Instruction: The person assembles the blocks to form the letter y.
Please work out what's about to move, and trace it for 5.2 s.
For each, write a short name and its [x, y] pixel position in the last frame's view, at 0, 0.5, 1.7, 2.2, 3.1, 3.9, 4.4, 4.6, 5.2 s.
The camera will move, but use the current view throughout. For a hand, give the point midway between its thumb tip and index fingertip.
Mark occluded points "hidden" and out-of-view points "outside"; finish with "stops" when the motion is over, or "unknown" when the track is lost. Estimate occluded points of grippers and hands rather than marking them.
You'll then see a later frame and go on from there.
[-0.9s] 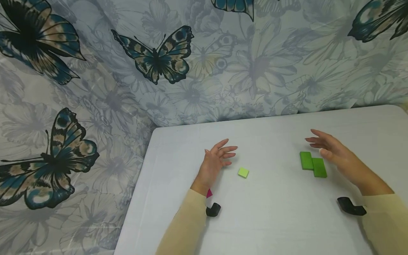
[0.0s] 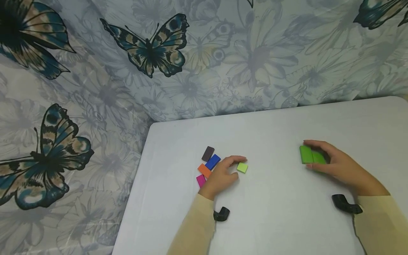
small lime square block: [242, 167] [242, 169] [243, 165] [243, 163] [251, 159] [253, 161] stops
green rectangular block: [307, 154] [306, 154] [308, 148] [291, 150] [269, 148] [268, 151] [264, 152] stops
left hand: [247, 167] [250, 168] [249, 166] [251, 163] [258, 159] stops
right hand: [312, 154] [311, 154] [314, 149] [297, 152] [275, 148] [278, 149] [274, 150] stops

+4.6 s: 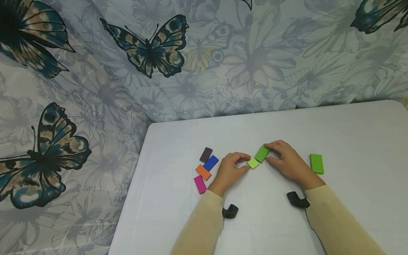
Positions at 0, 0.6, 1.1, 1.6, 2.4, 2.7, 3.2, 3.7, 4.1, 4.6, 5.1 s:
left hand: [256, 163] [257, 163] [257, 163] [257, 162] [257, 162] [257, 162] [269, 172] stops
right hand: [272, 152] [271, 153] [271, 152] [272, 148] [282, 139] [290, 137] [313, 136] [330, 142] [329, 152] [324, 156] [320, 162]

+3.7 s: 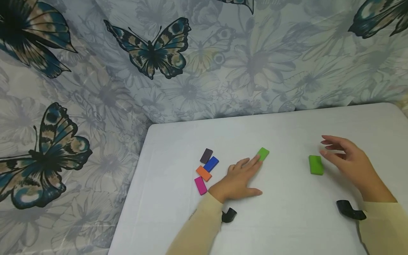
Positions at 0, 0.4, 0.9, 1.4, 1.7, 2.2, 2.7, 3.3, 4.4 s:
green rectangular block: [316, 165] [316, 165] [316, 165] [316, 164] [316, 165] [315, 164] [316, 160] [319, 153] [314, 147]
right hand: [329, 144] [328, 153] [323, 157] [319, 163] [321, 165] [320, 165] [322, 161] [327, 154] [322, 149]

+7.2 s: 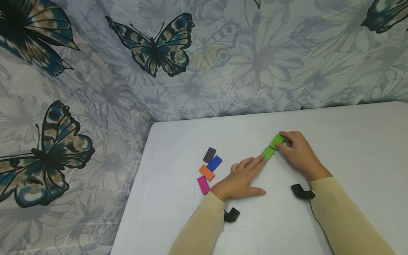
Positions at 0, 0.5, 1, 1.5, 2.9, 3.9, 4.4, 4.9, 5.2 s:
right hand: [284, 138] [285, 139] [284, 140] [285, 142] [285, 142] [288, 144] [280, 163] [267, 177] [266, 177]

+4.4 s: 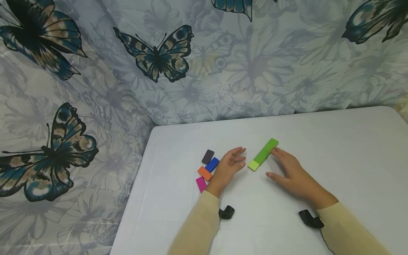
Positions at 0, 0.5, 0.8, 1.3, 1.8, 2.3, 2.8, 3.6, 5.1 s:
dark brown rectangular block: [208, 157] [208, 157] [208, 157] [208, 157] [208, 157] [206, 155] [203, 154] [201, 147] [230, 151]
left hand: [250, 156] [233, 148] [216, 144] [206, 148] [213, 152] [213, 154] [210, 153] [207, 148] [237, 151]
right hand: [274, 163] [262, 176] stops

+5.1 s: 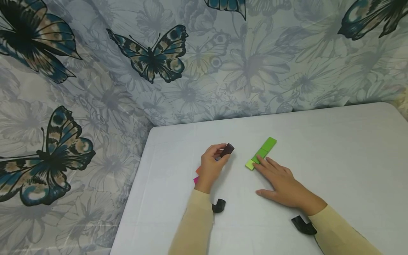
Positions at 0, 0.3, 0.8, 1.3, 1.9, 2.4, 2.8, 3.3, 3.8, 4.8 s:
dark brown rectangular block: [227, 150] [233, 150] [237, 150] [236, 151] [240, 149] [242, 150] [244, 152] stops
left hand: [234, 150] [240, 150] [244, 150] [239, 149] [241, 144] [247, 148] [250, 151] [250, 152] [251, 151] [236, 137]

